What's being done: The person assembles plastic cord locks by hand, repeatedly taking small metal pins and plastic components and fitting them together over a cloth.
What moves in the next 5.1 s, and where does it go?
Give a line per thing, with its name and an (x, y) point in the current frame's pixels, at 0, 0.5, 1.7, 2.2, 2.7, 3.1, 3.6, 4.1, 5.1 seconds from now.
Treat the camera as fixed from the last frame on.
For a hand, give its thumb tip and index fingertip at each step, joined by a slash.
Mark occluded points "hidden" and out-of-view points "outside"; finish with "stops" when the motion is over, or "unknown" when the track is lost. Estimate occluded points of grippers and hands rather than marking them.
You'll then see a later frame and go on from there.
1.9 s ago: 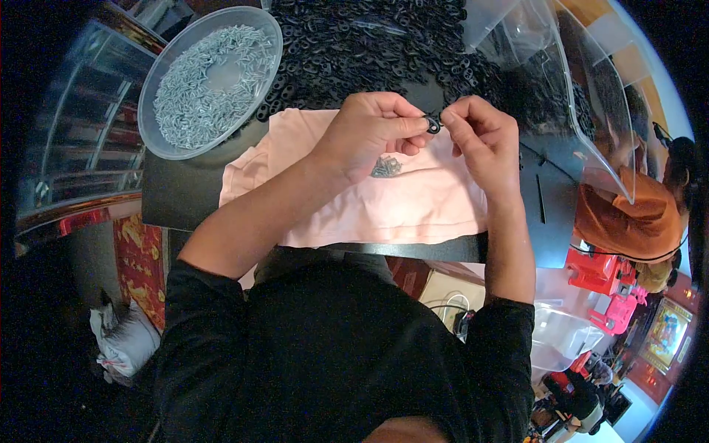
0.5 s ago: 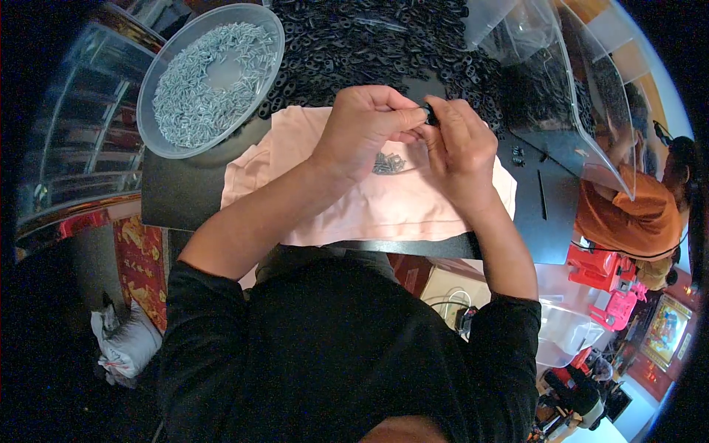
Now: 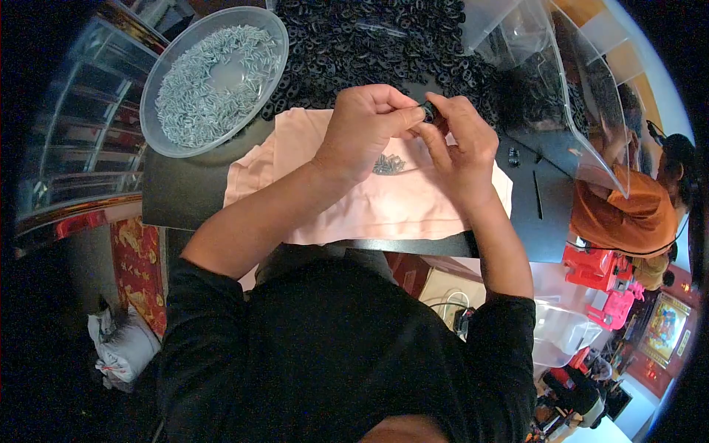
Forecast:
black plastic cord lock: (428, 112) (431, 115) (606, 111) hidden hidden hidden hidden hidden hidden
black plastic cord lock plunger: hidden hidden hidden hidden hidden (440, 112) (431, 124) (423, 130) (428, 122)
left hand: (420, 112)/(420, 114) (419, 114)/(419, 115) (428, 129)/(426, 124) (425, 150)/(422, 144) (427, 140)/(421, 136) (417, 108)/(419, 108) (424, 111)/(423, 122) (422, 121)/(415, 127) (424, 119)/(421, 123)
right hand: (423, 125)/(434, 100) (424, 128)/(439, 109) (594, 112)/(608, 105) (489, 96)/(489, 87) (434, 83)/(435, 76) (447, 109)/(445, 107) (442, 119)/(444, 99) (431, 124)/(444, 122) (435, 121)/(442, 115)

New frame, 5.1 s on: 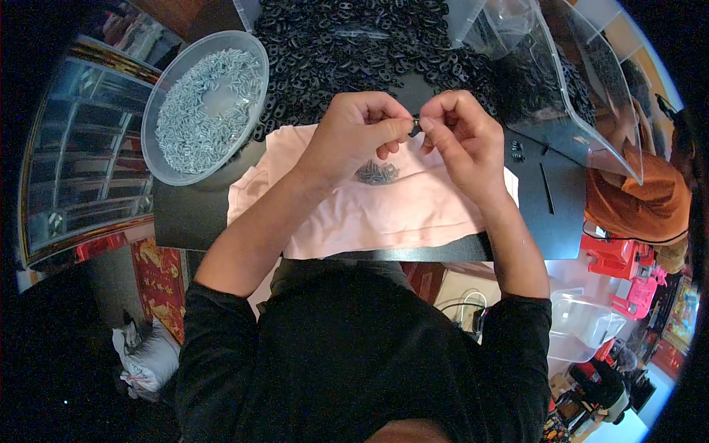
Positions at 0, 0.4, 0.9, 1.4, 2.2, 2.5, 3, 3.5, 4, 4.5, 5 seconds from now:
black plastic cord lock plunger: (415, 126) (415, 120) (419, 117) (413, 119) (416, 114) (415, 120) (426, 111) (440, 109) (437, 107) (435, 108) (441, 103)
small metal spring: hidden hidden (410, 120) (410, 117) (410, 113) (412, 110) (415, 107) (428, 107) (426, 106) (424, 106) (430, 101)
left hand: (410, 124)/(409, 127) (402, 118)/(405, 123) (401, 118)/(406, 118) (403, 120)/(406, 120) (406, 116)/(406, 113) (403, 121)/(403, 127) (383, 99)/(384, 80) (557, 369)/(562, 329) (552, 290)/(546, 256) (511, 295)/(514, 262) (456, 131)/(473, 143)
right hand: (422, 124)/(428, 116) (424, 130)/(427, 119) (422, 118)/(422, 124) (416, 122)/(420, 132) (421, 114)/(420, 123) (417, 125)/(421, 134) (426, 110)/(425, 119) (442, 112)/(441, 120) (439, 109)/(438, 116) (439, 110)/(437, 118) (441, 107)/(442, 114)

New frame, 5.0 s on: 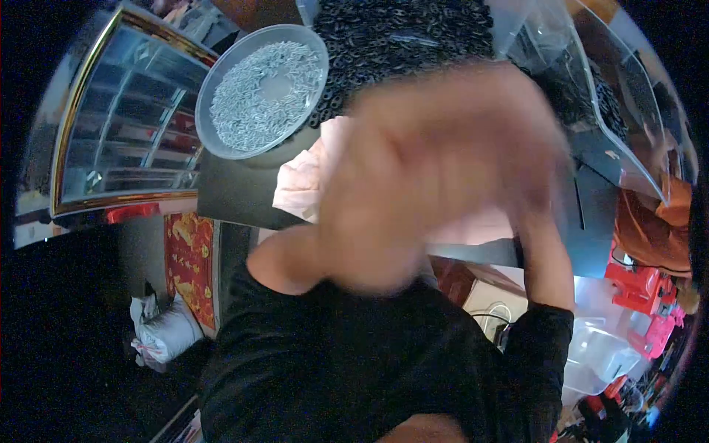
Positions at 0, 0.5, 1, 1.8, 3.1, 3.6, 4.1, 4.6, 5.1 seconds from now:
black plastic cord lock plunger: (480, 108) (487, 104) (487, 106) (490, 103) (480, 108) (463, 123) (470, 120) (467, 131) (460, 135)
small metal spring: (470, 105) (476, 100) (479, 100) (482, 99) (470, 108) (451, 121) (458, 121) hidden hidden
black plastic cord lock housing: hidden hidden hidden hidden (442, 117) (447, 137) (453, 132) (454, 139) (456, 142)
left hand: (487, 104)/(501, 121) (424, 30)/(431, 24) (434, 36)/(436, 28) (434, 49)/(434, 36) (439, 122)/(445, 117) (437, 140)/(435, 132) (440, 130)/(442, 124) (445, 138)/(442, 129) (445, 136)/(444, 131)
right hand: (480, 111)/(480, 118) (488, 104)/(487, 112) (489, 104)/(488, 112) (493, 103)/(491, 111) (481, 114)/(481, 117) (468, 127)/(472, 129) (475, 125)/(475, 127) (474, 136)/(482, 139) (465, 140)/(476, 144)

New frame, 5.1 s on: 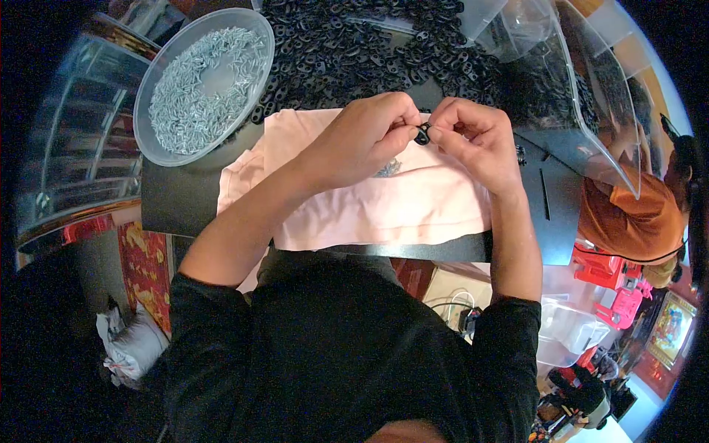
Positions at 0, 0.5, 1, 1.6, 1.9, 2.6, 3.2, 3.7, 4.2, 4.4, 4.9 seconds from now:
black plastic cord lock housing: (421, 136) (419, 117) (417, 120) (416, 120) (426, 114) hidden hidden hidden hidden hidden hidden
black plastic cord lock plunger: hidden hidden hidden hidden hidden hidden (435, 93) (434, 109) (423, 121) (421, 124) (418, 125)
left hand: (409, 129)/(408, 124) (409, 114)/(409, 112) (408, 118)/(406, 118) (405, 118)/(404, 117) (413, 112)/(409, 114) (384, 112)/(382, 108) (398, 164)/(391, 158) (396, 150)/(389, 145) (392, 146)/(395, 140) (392, 142)/(396, 135) (404, 131)/(402, 128)
right hand: (431, 134)/(444, 139) (413, 134)/(426, 100) (415, 135)/(424, 109) (411, 136)/(422, 111) (429, 122)/(434, 96) (436, 79)/(437, 70) (437, 95)/(444, 92) (433, 110)/(436, 114) (426, 123)/(428, 121) (426, 125)/(425, 122) (423, 124)/(421, 123)

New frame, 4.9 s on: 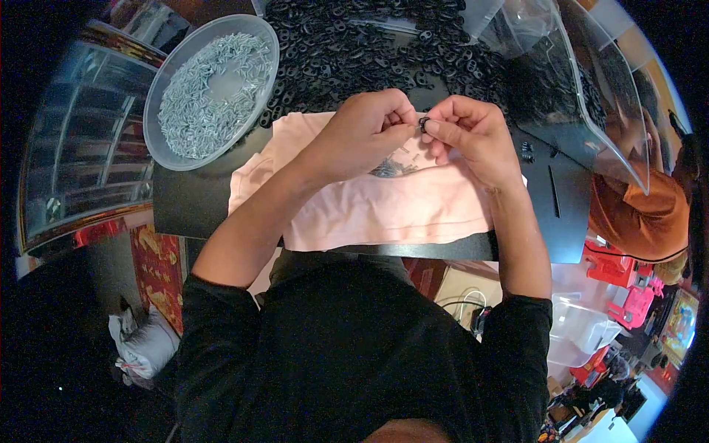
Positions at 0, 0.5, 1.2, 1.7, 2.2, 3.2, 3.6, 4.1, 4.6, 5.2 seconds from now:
black plastic cord lock plunger: (424, 124) (423, 126) (423, 125) (416, 125) (452, 98) (456, 94) (453, 97) (438, 102) (444, 100) (444, 100)
small metal spring: (418, 125) (416, 126) (416, 124) (429, 109) (442, 96) (447, 94) (442, 97) (438, 98) stops
black plastic cord lock housing: hidden hidden hidden hidden hidden (408, 90) (414, 100) (422, 103) (422, 95) (424, 94)
left hand: (410, 131)/(409, 128) (409, 129)/(408, 128) (410, 128)/(407, 127) (405, 127)/(401, 126) (374, 55)/(372, 52) (413, 102)/(406, 92) (412, 109)/(417, 97) (418, 113)/(424, 100) (414, 96)/(425, 82) (418, 96)/(427, 82)
right hand: (429, 123)/(427, 122) (426, 124)/(427, 125) (426, 121)/(427, 124) (416, 124)/(419, 128) (453, 97)/(455, 99) (458, 94)/(456, 95) (456, 97)/(455, 99) (438, 105)/(439, 105) (447, 98)/(445, 100) (447, 98)/(448, 103)

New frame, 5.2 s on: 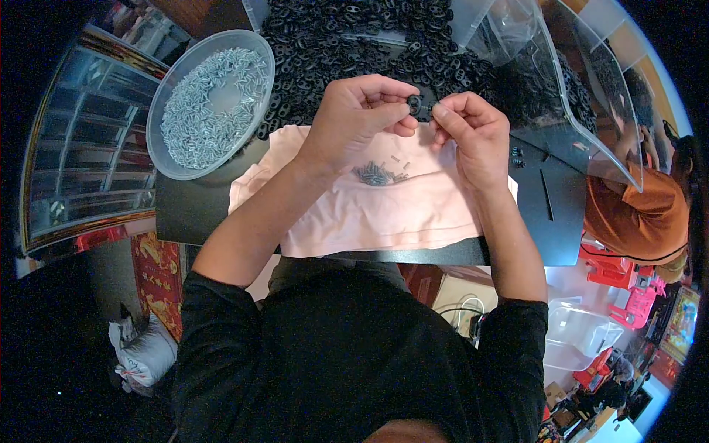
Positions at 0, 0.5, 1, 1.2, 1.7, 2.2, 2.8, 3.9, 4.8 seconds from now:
black plastic cord lock housing: (413, 104) (416, 103) (419, 107) (420, 111) (423, 126) (423, 129) (427, 123) hidden hidden
black plastic cord lock plunger: hidden hidden hidden hidden hidden hidden hidden (415, 82) (418, 98)
left hand: (407, 107)/(416, 93) (409, 107)/(417, 96) (410, 106)/(418, 94) (411, 107)/(420, 94) (414, 119)/(419, 91) (417, 123)/(422, 105) (424, 114)/(427, 105) (407, 135)/(404, 132) (389, 90)/(392, 92)
right hand: (436, 107)/(437, 112) (434, 108)/(437, 114) (431, 110)/(433, 113) (428, 116)/(428, 106) (422, 141)/(415, 111) (421, 141)/(418, 119) (430, 131)/(428, 113) (420, 88)/(419, 76) (420, 99)/(421, 97)

